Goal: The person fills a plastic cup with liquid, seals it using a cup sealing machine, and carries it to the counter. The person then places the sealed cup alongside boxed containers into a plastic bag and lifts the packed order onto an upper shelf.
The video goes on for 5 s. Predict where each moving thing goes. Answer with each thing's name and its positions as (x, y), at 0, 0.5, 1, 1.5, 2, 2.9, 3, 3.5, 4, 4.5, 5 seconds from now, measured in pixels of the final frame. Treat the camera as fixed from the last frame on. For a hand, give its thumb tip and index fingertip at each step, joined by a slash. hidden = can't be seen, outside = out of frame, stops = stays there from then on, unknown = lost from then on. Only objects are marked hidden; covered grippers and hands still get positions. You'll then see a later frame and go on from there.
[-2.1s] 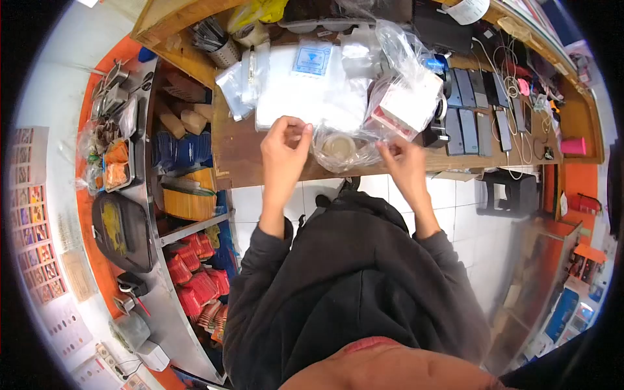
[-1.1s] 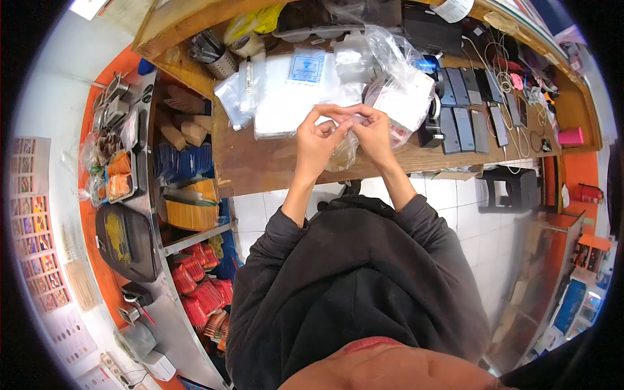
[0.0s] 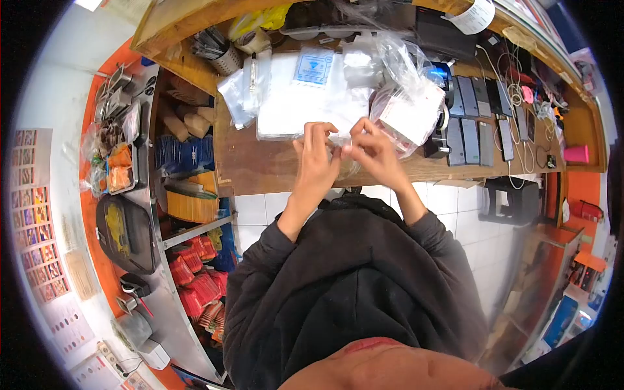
drink cup in clear plastic bag: (344, 163) (340, 166) (336, 160) (338, 162) (336, 169) (335, 172) (330, 171) (327, 182) (368, 149) (371, 112) (368, 99)
plastic bag of red and white food boxes: (408, 114) (408, 114) (408, 114) (408, 114) (408, 114) (404, 116) (403, 118) (408, 132) (402, 167) (417, 138) (413, 126)
left hand: (340, 146)/(336, 137) (340, 155)/(339, 141) (319, 118)/(308, 108) (309, 129)/(309, 129) (328, 138)/(333, 130) (306, 158)/(309, 141) (295, 160)/(297, 148) (314, 134)/(324, 125) (397, 145)/(362, 96) (370, 127)/(353, 93) (360, 115)/(355, 90)
right hand: (346, 146)/(349, 153) (359, 163)/(351, 152) (362, 173)/(359, 169) (369, 166)/(369, 163) (354, 145)/(358, 157) (422, 50)/(437, 40) (418, 59)/(437, 49) (437, 86)/(430, 94) (395, 142)/(387, 131) (403, 56)/(401, 56) (394, 70)/(394, 69)

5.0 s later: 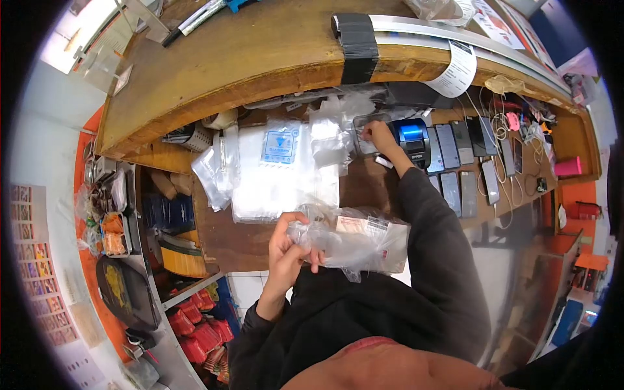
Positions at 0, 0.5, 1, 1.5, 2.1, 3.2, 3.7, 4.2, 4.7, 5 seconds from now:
drink cup in clear plastic bag: (317, 226) (308, 257) (301, 286) (301, 277) (304, 267) (309, 274) (308, 275) (309, 275) (310, 274) (315, 274)
plastic bag of red and white food boxes: (369, 241) (358, 260) (355, 279) (349, 279) (353, 268) (352, 274) (353, 275) (354, 275) (355, 273) (361, 274)
left hand: (308, 248)/(304, 217) (297, 243)/(288, 200) (298, 267)/(317, 239) (293, 271)/(303, 250) (304, 255)/(301, 247) (317, 235)/(314, 229) (314, 235)/(311, 228) (312, 233)/(310, 228) (321, 230)/(322, 226) (324, 235)/(326, 232)
right hand: (364, 136)/(365, 135) (358, 213)/(350, 208) (326, 253)/(319, 249) (314, 258)/(308, 253) (318, 251)/(314, 247) (328, 245)/(328, 237) (329, 246)/(324, 239) (326, 246)/(321, 240) (324, 245)/(323, 232) (326, 242)/(323, 226)

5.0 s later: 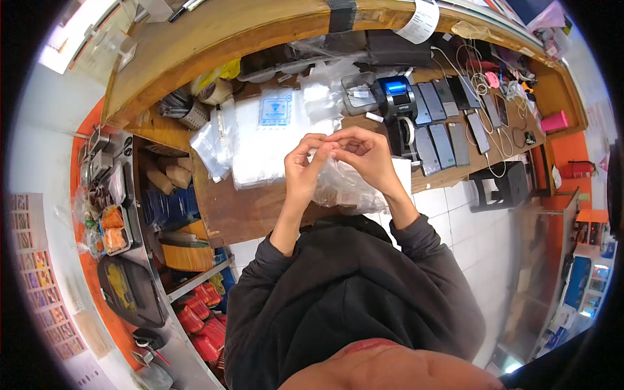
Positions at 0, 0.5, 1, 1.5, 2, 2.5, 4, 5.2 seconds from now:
drink cup in clear plastic bag: (326, 191) (329, 178) (305, 175) (304, 171) (305, 174) (317, 179) (227, 195) (224, 200)
plastic bag of red and white food boxes: (371, 187) (371, 185) (367, 184) (367, 183) (367, 184) (364, 180) (290, 190) (290, 190)
white printed receipt: (420, 21) (420, 21) (420, 21) (420, 21) (420, 21) (420, 21) (421, 22) (420, 186)
left hand: (330, 148)/(331, 148) (344, 161)/(335, 145) (346, 151)/(340, 134) (344, 144)/(342, 140) (346, 156)/(341, 154) (329, 198)/(311, 150) (246, 212)/(205, 201) (416, 180)/(415, 181)
right hand: (333, 152)/(328, 138) (338, 146)/(333, 134) (344, 135)/(341, 130) (345, 133)/(342, 133) (349, 126)/(346, 122) (363, 128)/(362, 124) (422, 38)/(445, 41) (428, 194)/(423, 203)

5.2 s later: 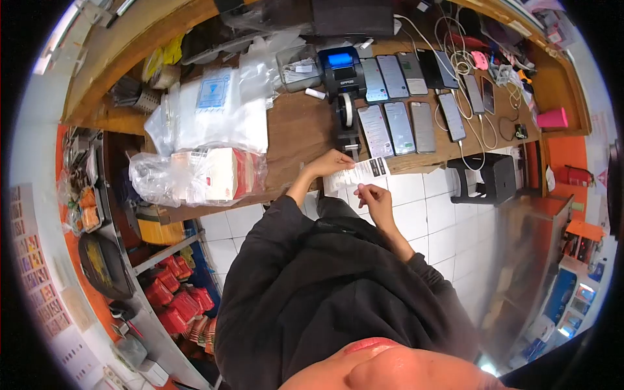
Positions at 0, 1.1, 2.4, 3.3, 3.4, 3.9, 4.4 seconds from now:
drink cup in clear plastic bag: (151, 177) (151, 177) (66, 131) hidden hidden outside hidden
plastic bag of red and white food boxes: (216, 175) (216, 175) (102, 110) outside outside outside hidden
white printed receipt: (356, 174) (209, 182) (161, 77) outside outside outside hidden
left hand: (353, 166)/(355, 166) (221, 198)/(237, 210) (95, 144)/(60, 131) unknown
right hand: (360, 185)/(355, 194) (226, 160)/(215, 147) unknown

